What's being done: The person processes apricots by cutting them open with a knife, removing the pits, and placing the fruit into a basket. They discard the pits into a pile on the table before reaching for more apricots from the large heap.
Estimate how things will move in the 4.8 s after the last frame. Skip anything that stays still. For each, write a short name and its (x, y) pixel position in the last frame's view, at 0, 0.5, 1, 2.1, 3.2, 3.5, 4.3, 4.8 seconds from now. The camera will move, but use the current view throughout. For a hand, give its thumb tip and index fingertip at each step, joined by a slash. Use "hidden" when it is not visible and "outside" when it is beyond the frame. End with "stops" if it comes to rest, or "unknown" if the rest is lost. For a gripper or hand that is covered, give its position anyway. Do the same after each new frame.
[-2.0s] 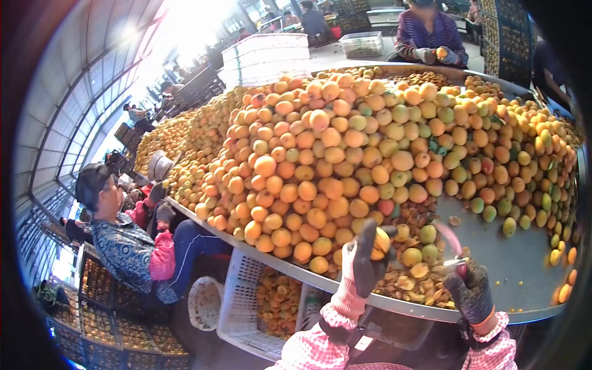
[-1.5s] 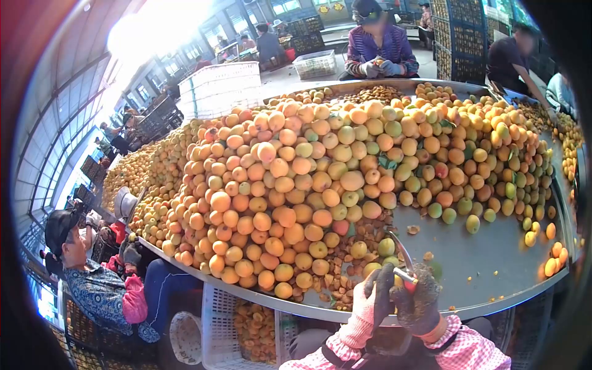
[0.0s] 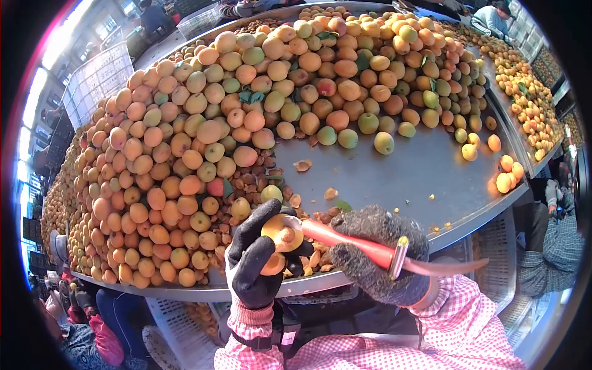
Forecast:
red-handled curved knife: (381, 256) (398, 256) (390, 255) (341, 237) (356, 264) (350, 258) (400, 183) (409, 194)
yellow-orange apricot: (280, 237) (293, 234) (293, 235) (286, 233) (292, 239) (280, 242) (199, 289) (173, 336)
left hand: (290, 249)/(272, 214) (297, 250)/(280, 205) (298, 247)/(285, 212) (299, 247)/(287, 213) (288, 218)/(289, 207) (250, 221)/(283, 225) (174, 272)/(186, 257) (161, 326)/(168, 328)
right hand: (349, 270)/(329, 225) (369, 267)/(348, 246) (355, 262)/(340, 232) (305, 244)/(306, 225) (318, 270)/(314, 239) (327, 269)/(316, 241) (384, 176)/(379, 188) (403, 201)/(408, 186)

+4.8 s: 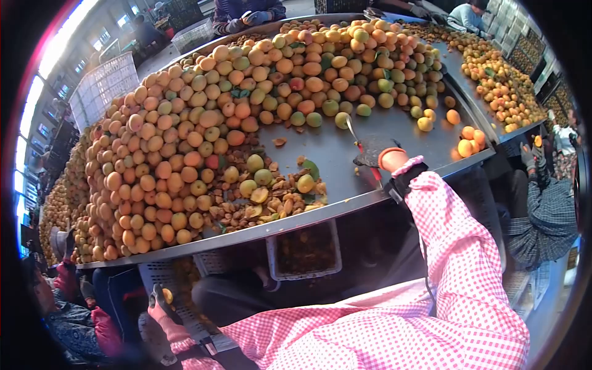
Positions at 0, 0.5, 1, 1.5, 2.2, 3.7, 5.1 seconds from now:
red-handled curved knife: (362, 151) (362, 164) stops
handful of greenish and orange apricots: hidden hidden (252, 186) (243, 167) (227, 175) (167, 191) (153, 195)
yellow-green apricot: (254, 164) (254, 164) (254, 164) (254, 164) (254, 164) (254, 164) (225, 197)
left hand: (156, 285)/(162, 289) (152, 270)/(152, 259) (244, 160)/(263, 165) (251, 158)/(250, 148) (219, 153)/(234, 151) (149, 184)/(168, 169) (147, 191)/(146, 174)
right hand: (359, 159)/(364, 149) (303, 187)/(295, 176) (334, 131)/(341, 117) (358, 112)/(357, 96) (300, 129)/(294, 111) (249, 177)/(241, 164) (229, 204)/(218, 185)

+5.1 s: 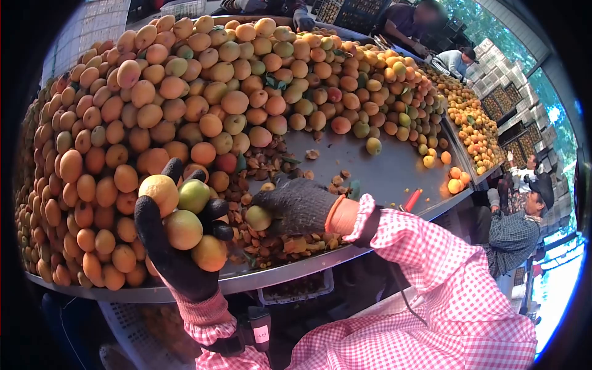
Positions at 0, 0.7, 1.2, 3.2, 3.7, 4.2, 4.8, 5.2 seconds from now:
handful of greenish and orange apricots: (183, 218) (176, 210) (158, 221) hidden (507, 345) hidden hidden hidden
yellow-green apricot: (258, 217) (255, 185) (254, 209) hidden hidden hidden hidden hidden
left hand: (175, 211)/(162, 170) (203, 206)/(133, 184) (181, 214)/(119, 195) (493, 294)/(495, 288) (525, 286)/(521, 283) (489, 236)/(479, 218) (274, 351)/(275, 295) (208, 214)/(214, 178)
right hand: (271, 229)/(253, 201) (280, 211)/(269, 183) (261, 217)/(239, 194) (464, 333)/(459, 335) (449, 338)/(444, 340) (455, 330)/(449, 332) (466, 264)/(467, 258) (417, 202)/(415, 193)

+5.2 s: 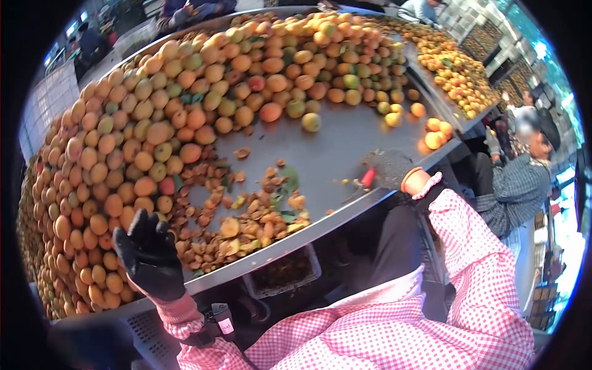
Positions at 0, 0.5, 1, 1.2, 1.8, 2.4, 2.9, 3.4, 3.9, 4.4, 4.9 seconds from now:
pile of apricot pits and scraps: (240, 217) (240, 217) (240, 217) (242, 223) (242, 228) (239, 227) (242, 220) (234, 234) (236, 235) (240, 212) (238, 216)
green leaves: (287, 190) (287, 190) (287, 190) (287, 190) (287, 190) (287, 190) (287, 190) (287, 190) (287, 190) (287, 190) (285, 204)
left hand: (122, 245)/(122, 218) (166, 263)/(160, 259) (197, 250)/(185, 236) (181, 243)/(166, 230) (171, 235)/(165, 225) (177, 234)/(168, 225) (183, 233)/(177, 223) (170, 241)/(163, 231) (181, 239)/(181, 232) (200, 238)/(197, 234) (194, 238)/(182, 238)
right hand: (374, 173)/(369, 164) (325, 171)/(325, 155) (253, 182)/(241, 168) (227, 170)/(214, 160) (196, 199)/(184, 183) (190, 180)/(192, 170) (245, 160)/(237, 147) (173, 225)/(162, 214) (197, 227)/(188, 224) (295, 201)/(282, 183) (290, 201)/(285, 188)

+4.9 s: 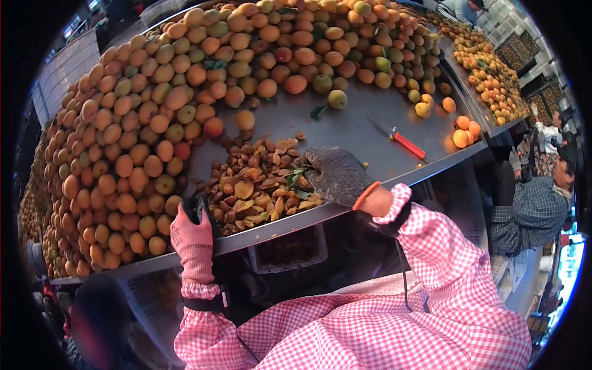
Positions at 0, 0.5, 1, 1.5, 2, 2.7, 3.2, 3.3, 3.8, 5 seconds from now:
pile of apricot pits and scraps: (254, 183) (254, 183) (254, 183) (255, 185) (251, 179) (259, 184) (284, 209) (280, 205) (258, 178) (282, 236)
green leaves: (299, 179) (377, 185) (451, 192) hidden hidden hidden hidden hidden hidden hidden
left hand: (201, 205)/(189, 203) (207, 205)/(185, 200) (198, 201)/(183, 197) (200, 201)/(182, 195) (238, 185)/(211, 178) (251, 195)/(245, 186) (285, 258)/(270, 229) (291, 265)/(273, 231) (209, 174)/(191, 169) (267, 215)/(260, 202)
right hand: (305, 177)/(301, 162) (253, 186)/(249, 177) (467, 191)/(466, 175) (305, 174)/(305, 155) (272, 182)/(274, 166) (267, 199)/(258, 182) (308, 256)/(296, 244) (309, 261)/(296, 249) (303, 145)/(302, 135) (282, 229)/(279, 213)

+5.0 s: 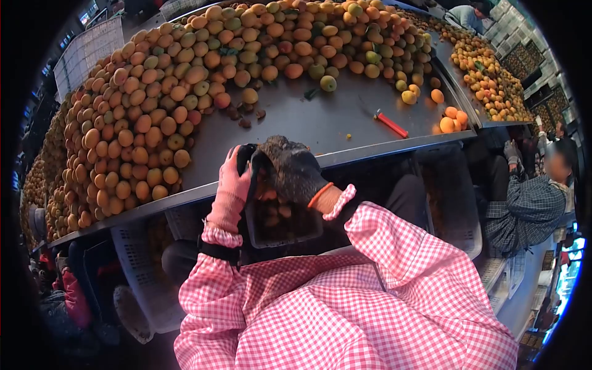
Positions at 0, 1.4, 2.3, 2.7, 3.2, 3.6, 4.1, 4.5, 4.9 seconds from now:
pile of apricot pits and scraps: (266, 180) (262, 161) (266, 164) (273, 157) (270, 158) (268, 160) (265, 163) (267, 168) (267, 168)
left hand: (256, 161)/(252, 151) (221, 150)/(210, 147) (259, 143)/(253, 143) (258, 198)/(248, 169) (216, 169)/(207, 152) (222, 165)/(206, 165) (221, 167)/(205, 165) (216, 166)/(205, 165) (224, 167)/(206, 168)
right hand: (266, 169)/(265, 158) (266, 146)/(260, 142) (264, 155)/(267, 148) (272, 197)/(263, 176) (287, 134)/(288, 122) (247, 165)/(258, 162) (263, 194)/(260, 180) (365, 115)/(364, 103) (392, 126)/(395, 122)

